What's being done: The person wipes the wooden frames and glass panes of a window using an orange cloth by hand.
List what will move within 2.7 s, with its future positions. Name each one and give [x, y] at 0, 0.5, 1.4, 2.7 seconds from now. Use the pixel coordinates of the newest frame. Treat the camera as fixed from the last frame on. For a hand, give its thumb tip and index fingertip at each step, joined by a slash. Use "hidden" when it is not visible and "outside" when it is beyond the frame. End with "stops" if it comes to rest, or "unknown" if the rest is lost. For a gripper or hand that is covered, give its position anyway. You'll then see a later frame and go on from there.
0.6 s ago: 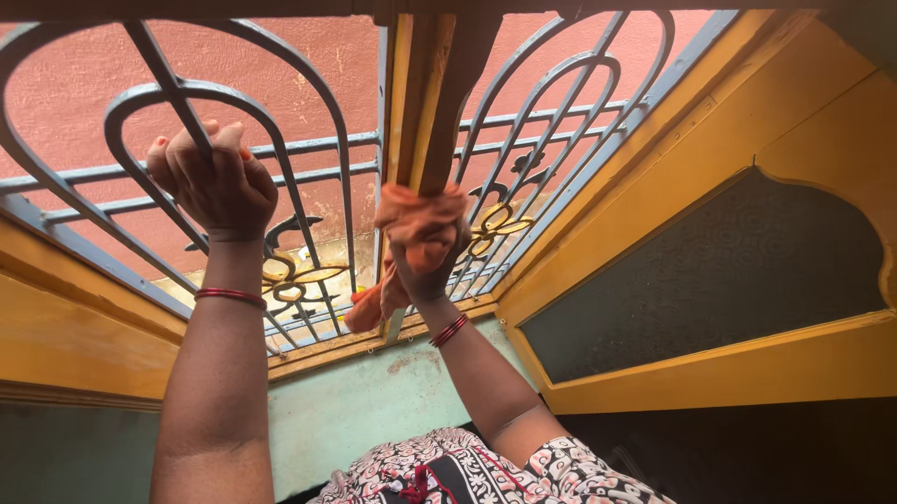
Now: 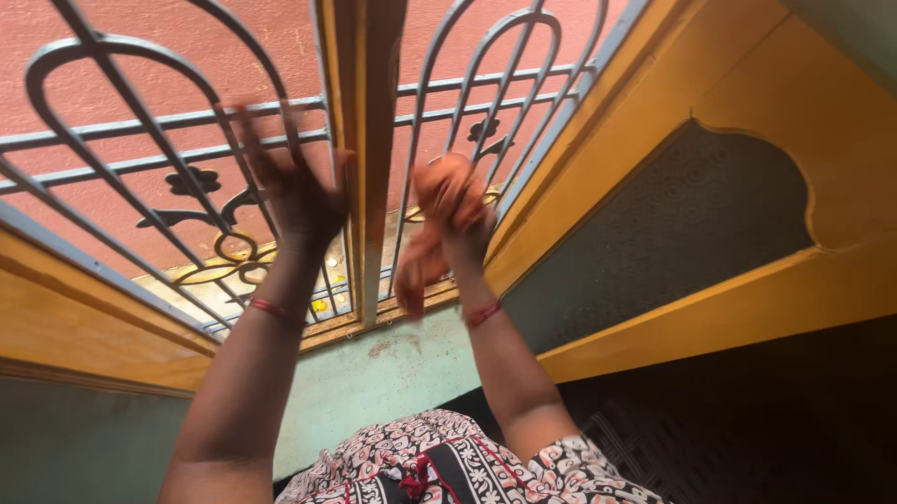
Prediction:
orange cloth: [437, 210] [428, 96] [435, 248] [475, 95]
left hand: [342, 151]/[286, 107] [399, 124]/[399, 121] [420, 128]/[405, 104] [468, 70]/[483, 20]
right hand: [435, 212]/[467, 188] [403, 110]/[446, 77] [442, 246]/[451, 208] [498, 23]/outside

